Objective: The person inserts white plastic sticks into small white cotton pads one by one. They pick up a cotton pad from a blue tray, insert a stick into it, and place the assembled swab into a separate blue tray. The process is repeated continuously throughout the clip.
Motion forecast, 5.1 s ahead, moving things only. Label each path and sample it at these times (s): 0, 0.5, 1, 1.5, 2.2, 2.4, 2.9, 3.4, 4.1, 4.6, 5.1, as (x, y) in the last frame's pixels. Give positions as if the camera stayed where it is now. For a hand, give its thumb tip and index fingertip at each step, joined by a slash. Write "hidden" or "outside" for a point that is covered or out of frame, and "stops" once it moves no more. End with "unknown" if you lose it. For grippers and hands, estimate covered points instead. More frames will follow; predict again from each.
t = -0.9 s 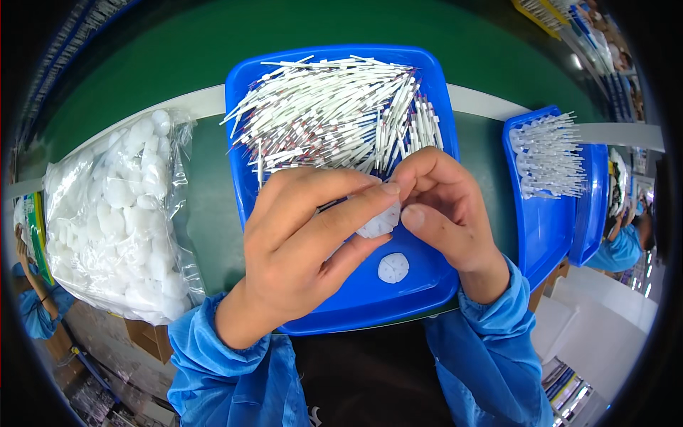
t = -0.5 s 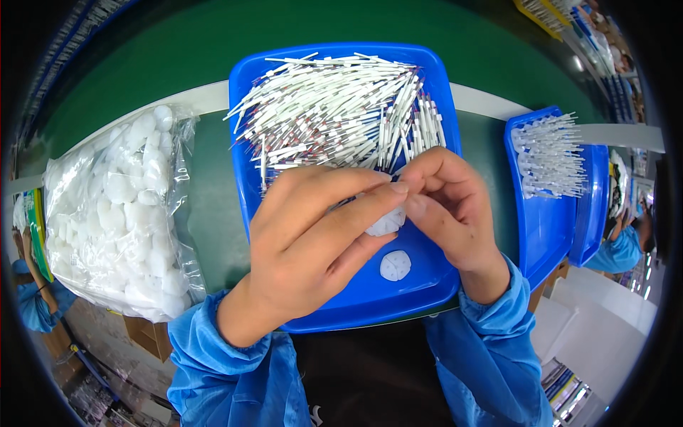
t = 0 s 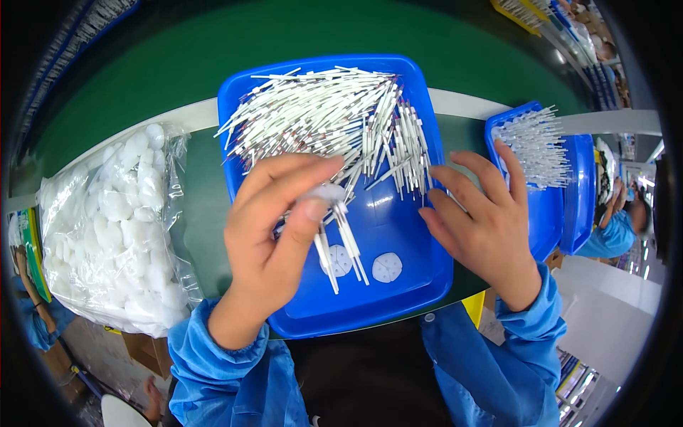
white round disc holding sticks: (324, 195) (295, 173) (285, 162) (270, 152) (265, 150) (255, 150) (298, 165) (324, 172) (326, 175) (327, 184) (333, 198)
single white plastic stick: hidden hidden hidden hidden hidden hidden (387, 168) (371, 186) (367, 185) (359, 206) hidden
left hand: (321, 203)/(334, 169) (242, 167)/(288, 127) (263, 178)/(273, 121) (249, 165)/(261, 110) (241, 164)/(246, 111) (224, 168)/(236, 113) (293, 194)/(285, 138) (306, 196)/(312, 155) (312, 196)/(324, 160) (319, 207)/(322, 170) (346, 226)/(332, 168)
right hand: (437, 212)/(442, 198) (390, 226)/(379, 189) (401, 212)/(395, 182) (407, 200)/(411, 182) (331, 228)/(332, 224) (324, 203)/(323, 201) (412, 182)/(402, 164) (360, 192)/(361, 174) (357, 192)/(368, 182) (360, 194)/(361, 177) (381, 194)/(375, 157)

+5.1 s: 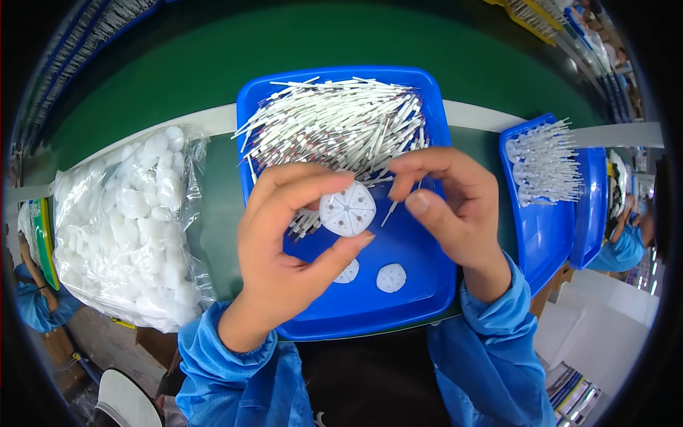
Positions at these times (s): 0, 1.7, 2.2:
white round disc holding sticks: (347, 208) (367, 234) (371, 248)
left hand: (359, 236)/(346, 180) (334, 252)/(360, 206) (355, 256)/(360, 248)
right hand: (394, 205)/(389, 169) (393, 248)/(393, 240) (389, 254)/(388, 248)

